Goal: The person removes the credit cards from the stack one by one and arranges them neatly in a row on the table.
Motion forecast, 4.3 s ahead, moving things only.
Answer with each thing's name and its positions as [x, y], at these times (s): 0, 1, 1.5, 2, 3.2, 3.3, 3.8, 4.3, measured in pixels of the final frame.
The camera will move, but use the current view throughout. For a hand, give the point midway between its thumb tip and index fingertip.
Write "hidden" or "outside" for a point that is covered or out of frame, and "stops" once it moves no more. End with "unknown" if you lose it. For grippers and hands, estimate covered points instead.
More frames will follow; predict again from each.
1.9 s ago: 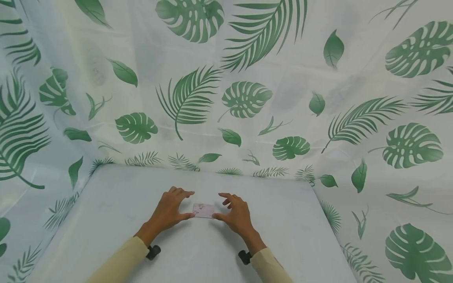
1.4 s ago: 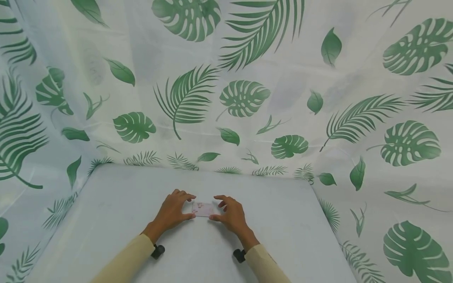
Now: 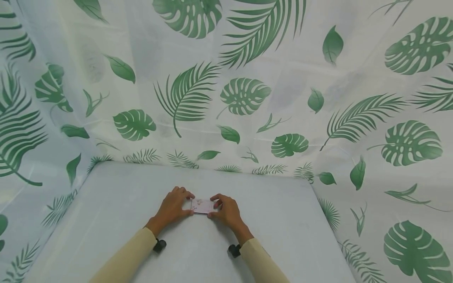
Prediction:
pink floral credit card: [202, 206] [194, 206] [189, 208] [185, 210] [169, 215] [167, 214] [161, 216] [154, 217]
left hand: [202, 205] [193, 205] [189, 207] [184, 209] [168, 213] [166, 213] [159, 214] [153, 216]
right hand: [217, 206] [210, 207] [206, 208] [202, 210] [187, 214] [185, 214] [179, 216] [173, 218]

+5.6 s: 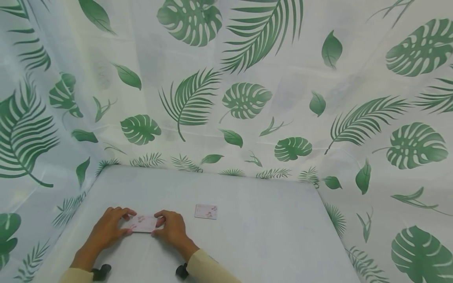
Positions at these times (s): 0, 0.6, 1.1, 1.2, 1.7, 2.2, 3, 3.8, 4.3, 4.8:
left hand: [142, 223] [141, 224] [141, 225] [141, 224] [141, 225] [145, 221] [161, 214] [180, 209] [189, 208] [196, 209]
right hand: [162, 223] [160, 225] [160, 225] [160, 225] [161, 225] [164, 222] [184, 215] [203, 209] [211, 209] [218, 209]

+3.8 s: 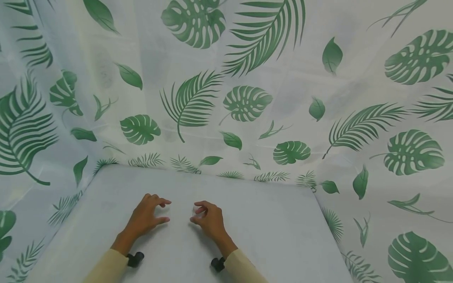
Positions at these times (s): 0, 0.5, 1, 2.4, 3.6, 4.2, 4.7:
left hand: [178, 210] [186, 209] [193, 210] [204, 212] [204, 208] [200, 208] [196, 209]
right hand: [201, 211] [209, 211] [216, 210] [220, 214] [220, 210] [216, 209] [213, 211]

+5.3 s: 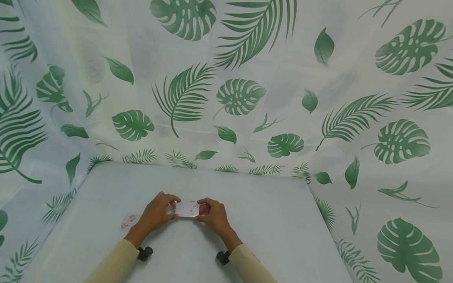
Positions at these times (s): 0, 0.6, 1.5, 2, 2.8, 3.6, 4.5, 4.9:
pink floral credit card: [188, 209] [182, 212] [175, 217] [173, 219] [170, 222] [169, 224] [171, 225] [173, 225]
left hand: [187, 208] [182, 211] [175, 215] [173, 218] [170, 221] [169, 223] [171, 221] [176, 216]
right hand: [204, 210] [199, 213] [193, 217] [191, 219] [188, 222] [188, 223] [190, 221] [196, 217]

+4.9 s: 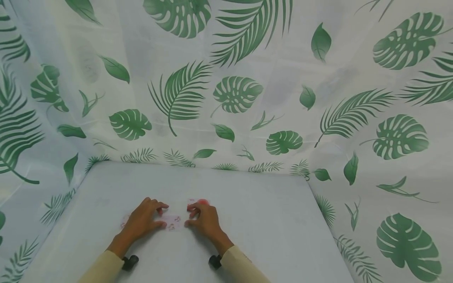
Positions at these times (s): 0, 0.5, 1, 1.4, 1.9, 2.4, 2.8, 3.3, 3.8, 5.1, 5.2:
white credit card with red circle: [199, 205] [199, 205] [199, 205] [199, 205] [198, 205] [199, 204] [199, 204] [199, 205] [198, 211] [197, 222] [197, 222]
left hand: [175, 215] [182, 209] [190, 205] [195, 203] [198, 204] [199, 203] [200, 203] [200, 205] [198, 210] [198, 222] [198, 222]
right hand: [195, 215] [202, 210] [208, 206] [213, 205] [214, 205] [214, 205] [214, 204] [215, 206] [214, 212] [215, 222] [214, 222]

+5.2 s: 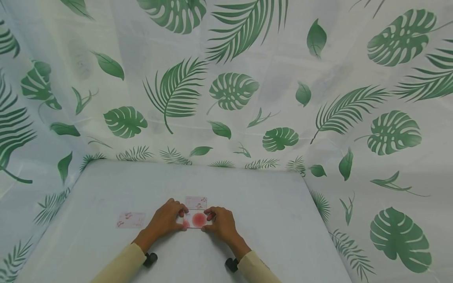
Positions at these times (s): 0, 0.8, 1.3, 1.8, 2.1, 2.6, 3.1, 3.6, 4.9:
left hand: [195, 220] [194, 217] [194, 209] [194, 203] [195, 201] [196, 202] [196, 202] [196, 200] [205, 200]
right hand: [212, 220] [212, 217] [213, 208] [213, 204] [213, 202] [211, 201] [211, 202] [210, 200] [219, 201]

